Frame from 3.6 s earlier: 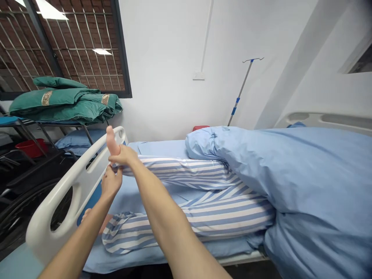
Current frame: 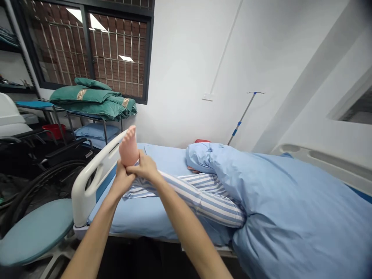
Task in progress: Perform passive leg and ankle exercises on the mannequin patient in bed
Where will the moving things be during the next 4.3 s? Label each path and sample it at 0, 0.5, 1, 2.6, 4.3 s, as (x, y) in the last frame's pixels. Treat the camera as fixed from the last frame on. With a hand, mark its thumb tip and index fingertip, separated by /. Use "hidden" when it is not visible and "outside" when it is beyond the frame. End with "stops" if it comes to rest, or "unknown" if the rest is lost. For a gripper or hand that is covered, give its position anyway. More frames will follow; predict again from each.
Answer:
mannequin's left leg in striped pajamas: (199, 200) (183, 220) (183, 187) (187, 205) (180, 211)
right hand: (126, 169)/(134, 157) (110, 221)/(115, 206) (147, 152)/(148, 141) unknown

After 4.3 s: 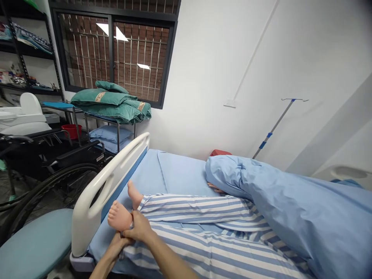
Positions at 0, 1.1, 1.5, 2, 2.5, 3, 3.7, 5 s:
mannequin's right leg in striped pajamas: (195, 208) (195, 208) (188, 202) (195, 199) (203, 190) (216, 175) (209, 180) (219, 173)
left hand: (133, 239)/(134, 221) (157, 207)/(159, 199) (147, 203)/(150, 194) (150, 187)/(152, 182) (155, 184)/(155, 176) (181, 197)/(177, 189) (168, 194)/(165, 183) (185, 200)/(182, 192)
right hand: (123, 236)/(130, 219) (191, 217)/(188, 213) (193, 224)/(191, 222) (192, 225)/(193, 224) (194, 199)/(192, 200) (214, 189)/(211, 187) (209, 193)/(207, 193) (217, 191)/(215, 190)

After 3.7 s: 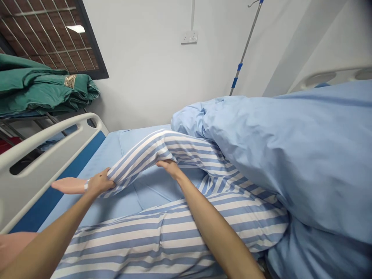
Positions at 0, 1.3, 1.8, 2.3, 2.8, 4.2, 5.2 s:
mannequin's right leg in striped pajamas: (163, 145) (175, 131) (158, 154) (153, 161) (170, 134) (160, 164) (160, 162)
left hand: (112, 182)/(111, 170) (139, 179)/(136, 172) (101, 186)/(103, 176) (82, 170)/(89, 161) (130, 177)/(128, 169) (95, 193)/(96, 181) (91, 170)/(92, 162)
right hand: (157, 162)/(157, 163) (165, 155)/(163, 155) (151, 175)/(150, 172) (145, 180)/(144, 181) (163, 156)/(162, 154) (145, 179)/(145, 178) (145, 180)/(144, 179)

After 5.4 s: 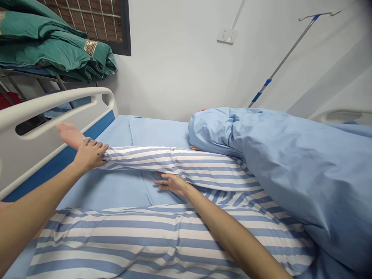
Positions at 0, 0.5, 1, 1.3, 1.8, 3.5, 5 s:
mannequin's right leg in striped pajamas: (174, 160) (170, 167) (161, 168) stops
mannequin's left leg in striped pajamas: (178, 240) (178, 240) (178, 240) (178, 240) (178, 240) (171, 240) (239, 222)
left hand: (105, 159)/(107, 149) (108, 168)/(110, 159) (105, 186)/(108, 176) (103, 193)/(104, 195) (99, 192)/(101, 196) (61, 238)/(88, 213) (135, 247)/(140, 218)
right hand: (163, 176)/(160, 174) (159, 187)/(156, 184) (161, 163)/(160, 161) (160, 157)/(160, 159) (155, 165)/(153, 161) outside outside

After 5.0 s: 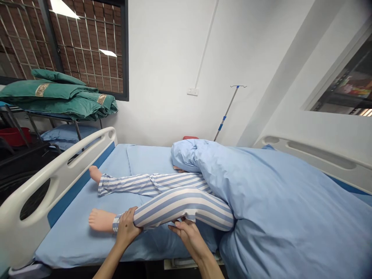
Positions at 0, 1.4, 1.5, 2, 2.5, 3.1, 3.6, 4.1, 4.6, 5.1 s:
mannequin's left leg in striped pajamas: (189, 204) (175, 219) (180, 219) (184, 205) (183, 208) (167, 220) (182, 211) (183, 207) (182, 213) (169, 221)
left hand: (137, 225)/(139, 210) (97, 227)/(111, 209) (102, 229)/(114, 209) (123, 228)/(127, 210) (119, 227)/(126, 210) (96, 218)/(110, 205) (112, 222)/(120, 205) (126, 227)/(128, 212) (112, 226)/(120, 211) (92, 226)/(104, 213)
right hand: (177, 222)/(177, 214) (164, 241)/(163, 237) (167, 240)/(167, 236) (173, 229)/(170, 224) (171, 233)/(170, 228) (155, 237)/(155, 232) (170, 235)/(170, 233) (174, 231)/(173, 223) (169, 230)/(167, 226) (156, 228)/(153, 226)

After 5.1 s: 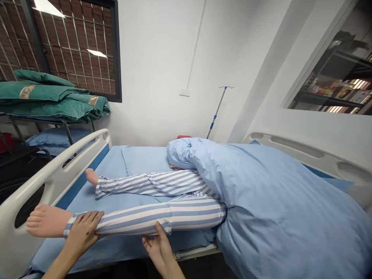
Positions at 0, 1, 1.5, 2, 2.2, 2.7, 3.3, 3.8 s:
mannequin's left leg in striped pajamas: (169, 216) (158, 220) (158, 220) (158, 216) (158, 221) stops
left hand: (93, 228)/(104, 214) (89, 228)/(102, 215) (90, 223)/(103, 212) (93, 216)/(105, 206) (93, 226)/(104, 215) (94, 233)/(104, 218) (96, 237)/(103, 219) (99, 235)/(103, 219)
right hand: (158, 222)/(154, 221) (147, 225)/(145, 226) (148, 225)/(146, 226) (148, 222)/(146, 223) (148, 226)/(147, 228) (146, 239)/(147, 240) (152, 277)/(153, 265) (154, 216)/(151, 212)

